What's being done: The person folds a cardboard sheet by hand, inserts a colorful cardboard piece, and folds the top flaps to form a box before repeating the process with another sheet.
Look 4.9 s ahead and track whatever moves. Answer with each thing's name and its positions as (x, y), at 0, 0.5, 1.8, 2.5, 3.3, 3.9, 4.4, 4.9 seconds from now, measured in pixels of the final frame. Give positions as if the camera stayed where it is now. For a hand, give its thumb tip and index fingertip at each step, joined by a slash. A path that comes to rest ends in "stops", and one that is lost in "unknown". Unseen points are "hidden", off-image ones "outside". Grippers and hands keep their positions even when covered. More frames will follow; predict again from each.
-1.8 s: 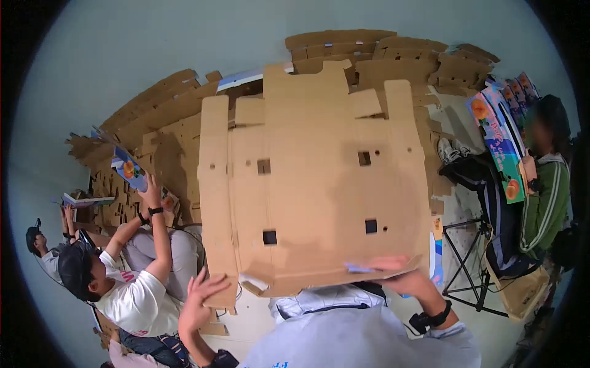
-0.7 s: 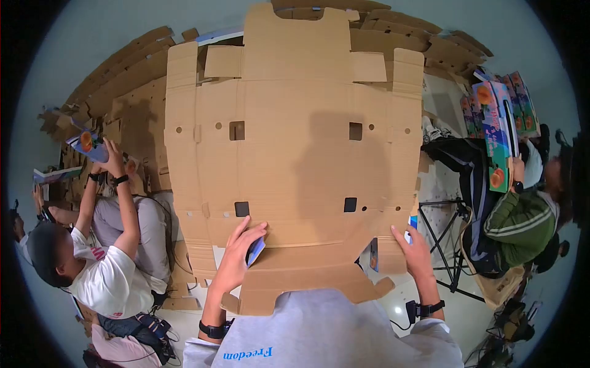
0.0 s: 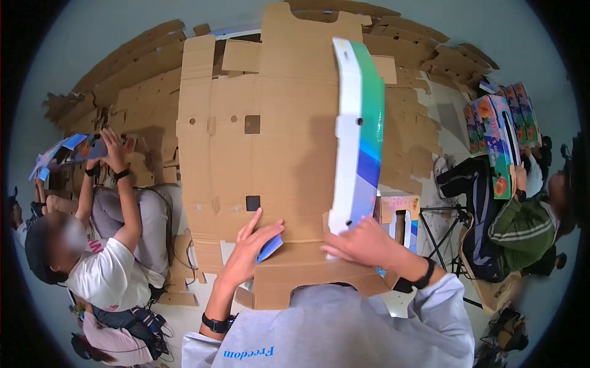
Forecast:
printed cardboard peach box blank: (290, 161) (274, 169) (290, 162) (296, 159) (299, 160) (304, 156) (310, 154) (312, 158)
left hand: (275, 258)/(283, 230) (195, 252)/(182, 230) (300, 260)/(312, 247) (314, 215)/(328, 200) (245, 227)/(247, 192) (251, 218)/(240, 192) (244, 202)/(241, 178) (269, 231)/(267, 210)
right hand: (332, 248)/(336, 242) (329, 246)/(356, 197) (335, 229)/(360, 182) (362, 246)/(371, 224) (373, 210)/(370, 196) (357, 198)/(366, 181) (360, 201)/(369, 189) (360, 203)/(370, 191)

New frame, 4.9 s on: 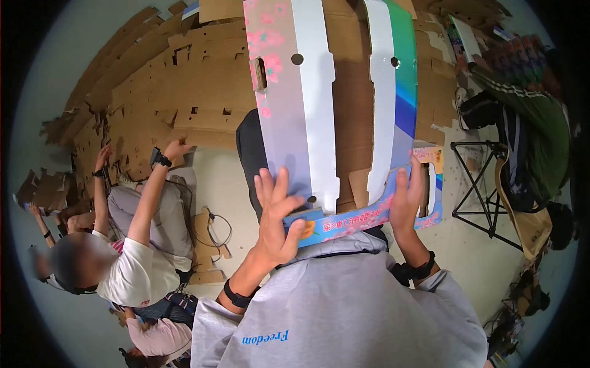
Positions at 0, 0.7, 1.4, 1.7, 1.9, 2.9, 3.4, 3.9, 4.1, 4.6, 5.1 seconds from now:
printed cardboard peach box blank: (341, 120) (343, 132) (329, 151) (329, 147) (323, 152) (312, 146) (308, 161) (326, 204) (334, 204) (335, 200) (322, 209)
left hand: (301, 216)/(296, 193) (299, 206)/(288, 210) (291, 238)/(273, 225) (307, 215)/(284, 180) (294, 164)/(273, 121) (127, 128)/(127, 123) (214, 73)/(212, 46) (239, 130)/(245, 103) (242, 122)/(251, 86) (237, 103)/(242, 78) (211, 119)/(213, 81)
right hand: (400, 169)/(408, 152) (392, 194)/(401, 175) (364, 86)/(368, 58) (362, 87)/(375, 77) (354, 91)/(367, 80) (349, 30)/(335, 25) (376, 28)/(360, 26) (400, 96)/(386, 64) (403, 91)/(392, 64) (400, 79)/(391, 70) (398, 76)/(396, 71)

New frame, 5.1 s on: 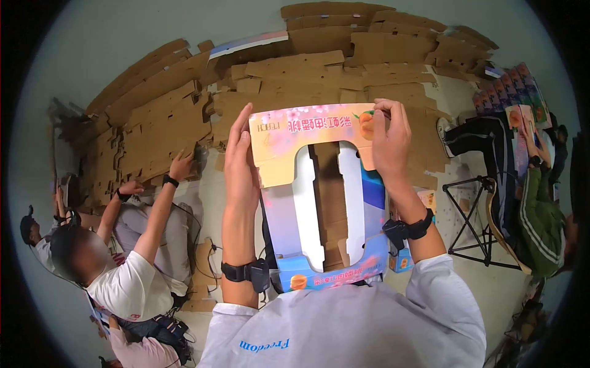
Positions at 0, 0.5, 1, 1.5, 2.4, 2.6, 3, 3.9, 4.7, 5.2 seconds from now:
printed cardboard peach box blank: (323, 195) (323, 193) (379, 186) (432, 224) (440, 207) stops
printed cardboard peach box blank: (290, 103) (290, 103) (290, 103) (290, 103) (290, 103) (302, 110) (303, 99) (341, 114) (344, 122) (350, 159)
left hand: (245, 132)/(249, 107) (269, 163)/(252, 136) (302, 189)/(305, 175) unknown
right hand: (380, 111)/(379, 108) (365, 115)/(367, 110) (441, 166)/(427, 158) (422, 260)/(416, 256) (378, 188)/(400, 165) (385, 188)/(405, 168) unknown

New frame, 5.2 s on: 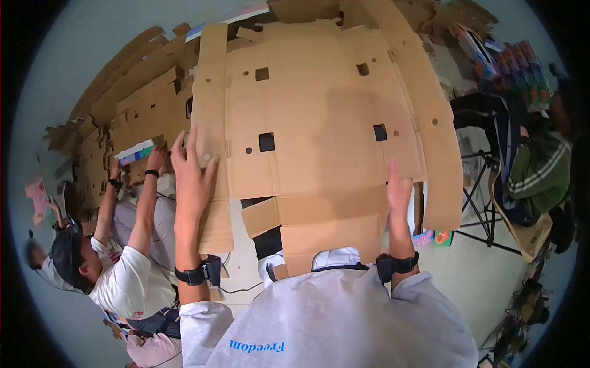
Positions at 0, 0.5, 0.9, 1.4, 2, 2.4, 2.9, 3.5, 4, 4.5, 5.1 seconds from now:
printed cardboard peach box blank: (318, 129) (318, 129) (320, 136) (330, 132) (333, 147) (331, 152) (332, 153) (325, 151) (316, 146) (317, 140) (310, 148)
left hand: (209, 157)/(194, 128) (273, 225)/(280, 204) (277, 212)/(289, 190) (286, 230)/(286, 201) (280, 233)/(285, 221) (282, 240)/(280, 226) (270, 230)/(274, 226) (282, 230)/(286, 224) (282, 248)/(283, 233) (214, 216)/(200, 187) (295, 263)/(295, 262)
right hand: (390, 163)/(393, 156) (387, 164)/(388, 157) (390, 163)/(395, 151) (394, 204)/(400, 186) (432, 256)/(427, 211) (412, 246)/(414, 221) (413, 223)/(423, 202) (400, 209)/(414, 205) (347, 198)/(354, 199) (364, 191)/(378, 158) (360, 200)/(393, 153)

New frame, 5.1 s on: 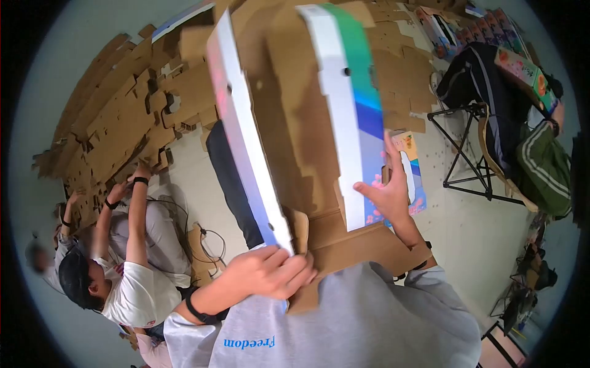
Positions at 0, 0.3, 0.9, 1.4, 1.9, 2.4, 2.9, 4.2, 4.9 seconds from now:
printed cardboard peach box blank: (295, 138) (278, 135) (277, 143) (274, 140) (267, 140) (272, 145) (268, 147) (271, 154) (277, 151)
left hand: (294, 261)/(294, 260) (311, 235)/(317, 232) (318, 227)/(347, 221) (315, 213)/(337, 197) (314, 191)/(327, 192) (216, 204)/(231, 210) (254, 218)/(268, 202) (229, 201)/(207, 171) (248, 208)/(226, 188)
right hand: (354, 186)/(384, 133) (361, 168)/(360, 137) (362, 168)/(359, 142) (365, 205)/(363, 180) (364, 215)/(367, 177) (369, 181)/(364, 153) (370, 177)/(360, 155) (379, 139)/(368, 130) (291, 78)/(290, 59)

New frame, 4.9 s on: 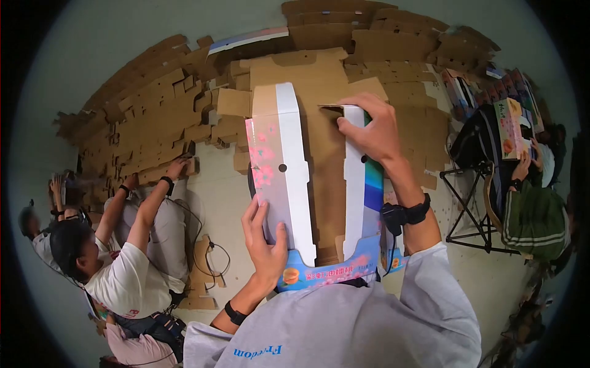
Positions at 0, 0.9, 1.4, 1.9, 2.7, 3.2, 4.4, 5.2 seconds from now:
printed cardboard peach box blank: (318, 179) (347, 178) (335, 178) (333, 179) (338, 197) (342, 191) stops
left hand: (278, 225)/(265, 202) (330, 119)/(315, 118) (265, 105)/(270, 102) (271, 99)/(264, 73) (253, 137)/(256, 115) (277, 136)/(280, 110) (281, 157)/(273, 128) (292, 161)/(274, 124)
right hand: (342, 122)/(342, 106) (377, 117)/(382, 118) (398, 103)/(390, 93) (382, 82)/(373, 76) (411, 113)/(399, 105) (398, 125)/(401, 117) (395, 117)/(391, 118) (396, 122)/(389, 125)

